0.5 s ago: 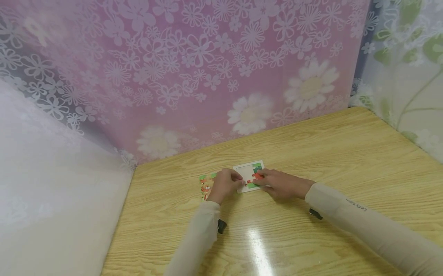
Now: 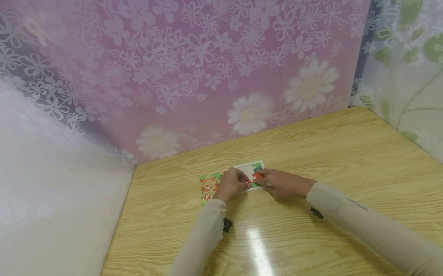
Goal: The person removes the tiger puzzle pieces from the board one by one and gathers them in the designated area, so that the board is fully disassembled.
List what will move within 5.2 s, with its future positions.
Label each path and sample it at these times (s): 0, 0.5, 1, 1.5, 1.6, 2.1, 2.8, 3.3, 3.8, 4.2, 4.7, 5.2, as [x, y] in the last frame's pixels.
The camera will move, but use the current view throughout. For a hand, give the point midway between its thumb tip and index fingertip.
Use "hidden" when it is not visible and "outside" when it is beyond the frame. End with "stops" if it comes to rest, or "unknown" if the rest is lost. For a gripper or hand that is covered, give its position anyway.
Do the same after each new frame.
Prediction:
orange and green puzzle edge piece: [252, 184] [252, 184] [252, 184] [251, 183] [248, 182] [235, 184] [221, 192] [219, 196] stops
left hand: [254, 183] [254, 183] [254, 183] [251, 180] [249, 180] [235, 181] [222, 189] [220, 193] [220, 193] [222, 190] [238, 177] [254, 173]

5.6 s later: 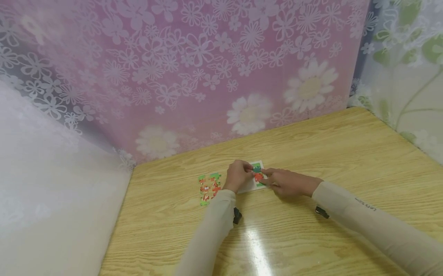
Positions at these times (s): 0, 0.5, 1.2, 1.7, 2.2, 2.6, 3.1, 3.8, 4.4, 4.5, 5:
teal and green puzzle corner piece: [257, 167] [257, 167] [256, 167] [255, 166] [242, 167] [233, 170] [227, 174] [229, 174] hidden hidden hidden
left hand: [258, 171] [259, 171] [258, 170] [258, 169] [245, 170] [236, 172] [230, 175] [234, 175] [255, 177] stops

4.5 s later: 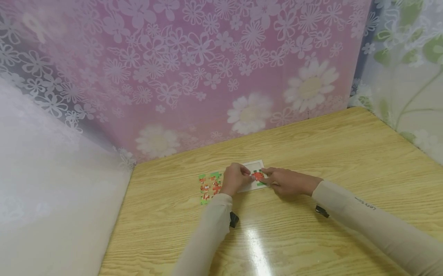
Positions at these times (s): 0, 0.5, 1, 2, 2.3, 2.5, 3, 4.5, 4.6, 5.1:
orange puzzle piece with dark green tips: [258, 176] [258, 176] [258, 176] [258, 174] [258, 174] [258, 174] [249, 174] [228, 183] stops
left hand: [257, 176] [258, 176] [258, 176] [257, 175] [257, 174] [257, 174] [248, 175] [228, 182] stops

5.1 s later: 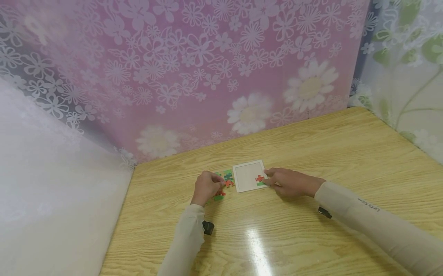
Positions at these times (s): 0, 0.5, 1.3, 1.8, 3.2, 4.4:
orange and green puzzle corner piece: [260, 181] [260, 181] [260, 181] [260, 181] [247, 182] [230, 193]
left hand: [229, 183] [232, 181] [261, 181] [262, 182] [248, 180] [231, 191]

